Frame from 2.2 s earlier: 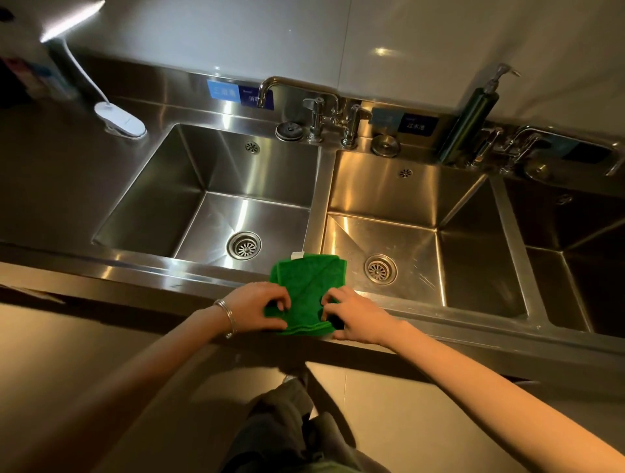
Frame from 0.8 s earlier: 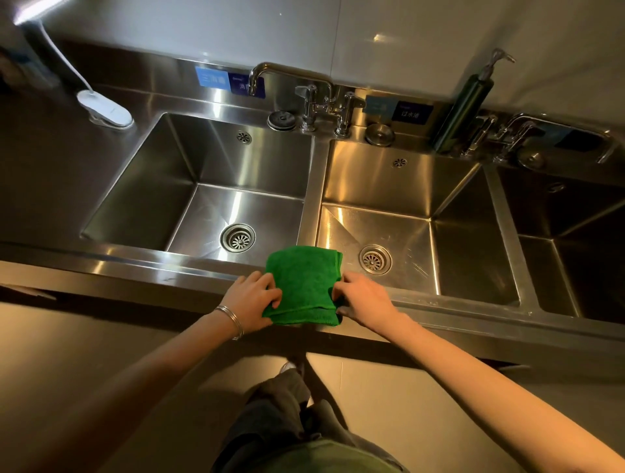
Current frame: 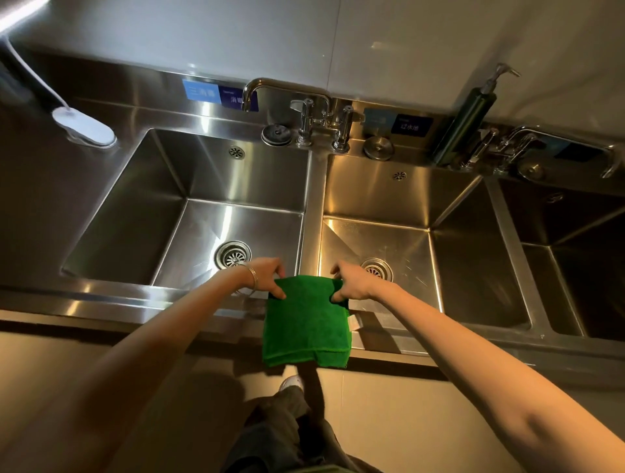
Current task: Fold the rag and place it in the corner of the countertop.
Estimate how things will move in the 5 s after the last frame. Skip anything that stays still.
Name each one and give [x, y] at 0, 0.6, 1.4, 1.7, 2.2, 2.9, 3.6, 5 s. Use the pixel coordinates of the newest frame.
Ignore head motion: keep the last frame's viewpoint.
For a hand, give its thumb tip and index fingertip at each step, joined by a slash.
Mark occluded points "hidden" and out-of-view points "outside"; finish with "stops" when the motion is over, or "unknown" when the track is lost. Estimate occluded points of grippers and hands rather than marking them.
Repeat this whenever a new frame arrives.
green rag: [307, 321] [301, 275] [304, 290] [308, 302] [307, 304] [305, 299] [309, 292] outside
left hand: [284, 297]/[282, 274] [275, 245]/[280, 243] [268, 287]/[278, 268] [267, 317]/[281, 314] [293, 297]/[293, 276] [277, 296]/[263, 256] [271, 292]/[267, 271] outside
right hand: [331, 301]/[332, 273] [325, 252]/[326, 249] [342, 290]/[337, 280] [349, 328]/[338, 313] [325, 298]/[322, 269] [333, 293]/[342, 277] [342, 297]/[347, 274] outside

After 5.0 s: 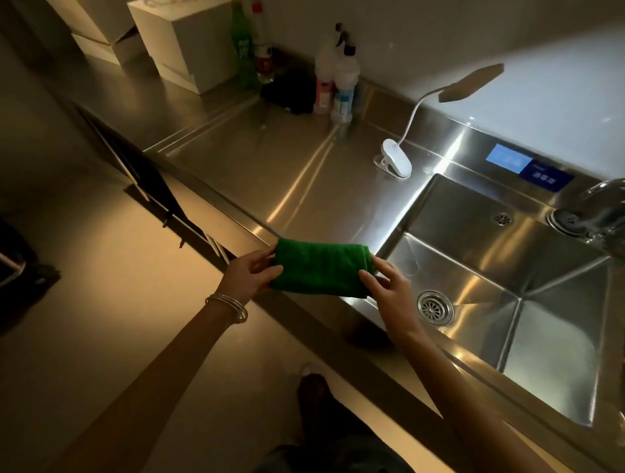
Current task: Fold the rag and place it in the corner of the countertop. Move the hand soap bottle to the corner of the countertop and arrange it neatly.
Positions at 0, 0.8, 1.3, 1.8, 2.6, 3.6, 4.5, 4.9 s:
green rag: [322, 268] [308, 152] [273, 109] [277, 80] [289, 90] stops
left hand: [279, 271]/[277, 245] [278, 150]/[279, 139] [249, 103]/[257, 91] [257, 76]/[265, 68] [271, 85]/[276, 78] [305, 98]/[334, 89] [546, 455]/outside outside
right hand: [360, 273]/[364, 253] [333, 155]/[341, 144] [290, 118]/[303, 109] [290, 86]/[302, 79] [301, 101]/[311, 96] [326, 118]/[357, 105] outside outside

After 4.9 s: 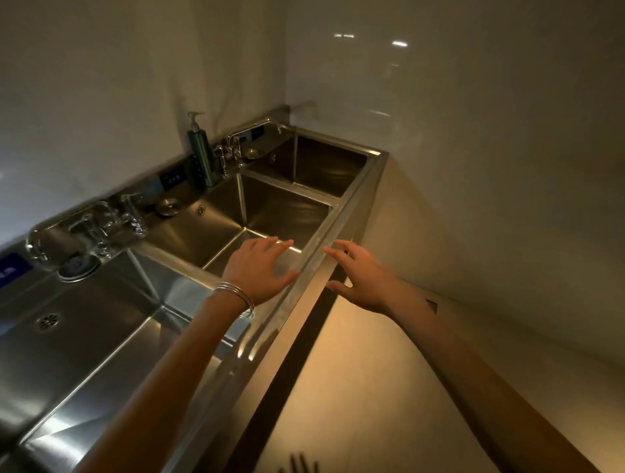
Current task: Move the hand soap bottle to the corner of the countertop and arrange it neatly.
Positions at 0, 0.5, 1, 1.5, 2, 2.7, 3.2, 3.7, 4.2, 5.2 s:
dark green pump soap bottle: [202, 157] [202, 157] [202, 157] [202, 157] [202, 156] [204, 177] [203, 234] [177, 338] outside outside
left hand: [301, 269]/[291, 236] [310, 199]/[298, 181] [264, 169]/[251, 155] [230, 166]/[216, 156] [212, 165]/[198, 155] [217, 190]/[197, 177] [219, 261]/[190, 245] [216, 336]/[156, 359] outside unknown
right hand: [325, 280]/[322, 241] [325, 203]/[316, 180] [284, 162]/[271, 144] [244, 154]/[233, 138] [207, 150]/[200, 134] [212, 167]/[199, 155] [218, 220]/[194, 202] [190, 324]/[167, 291] outside unknown

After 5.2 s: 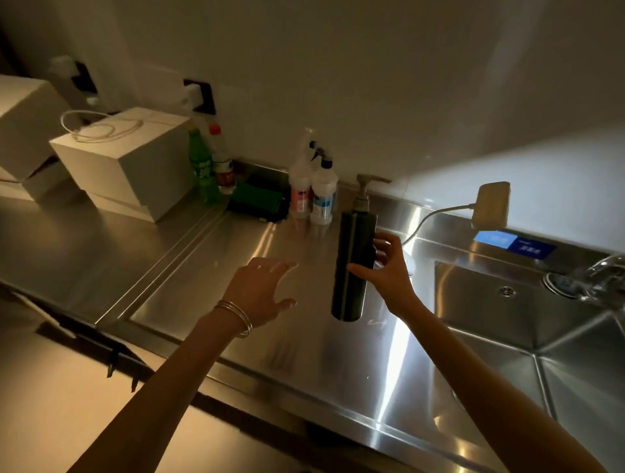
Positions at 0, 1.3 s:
dark green pump soap bottle: [353, 263] [345, 191]
left hand: [296, 297]/[296, 257] [304, 225]/[310, 205]
right hand: [348, 265]/[371, 236] [332, 199]/[359, 190]

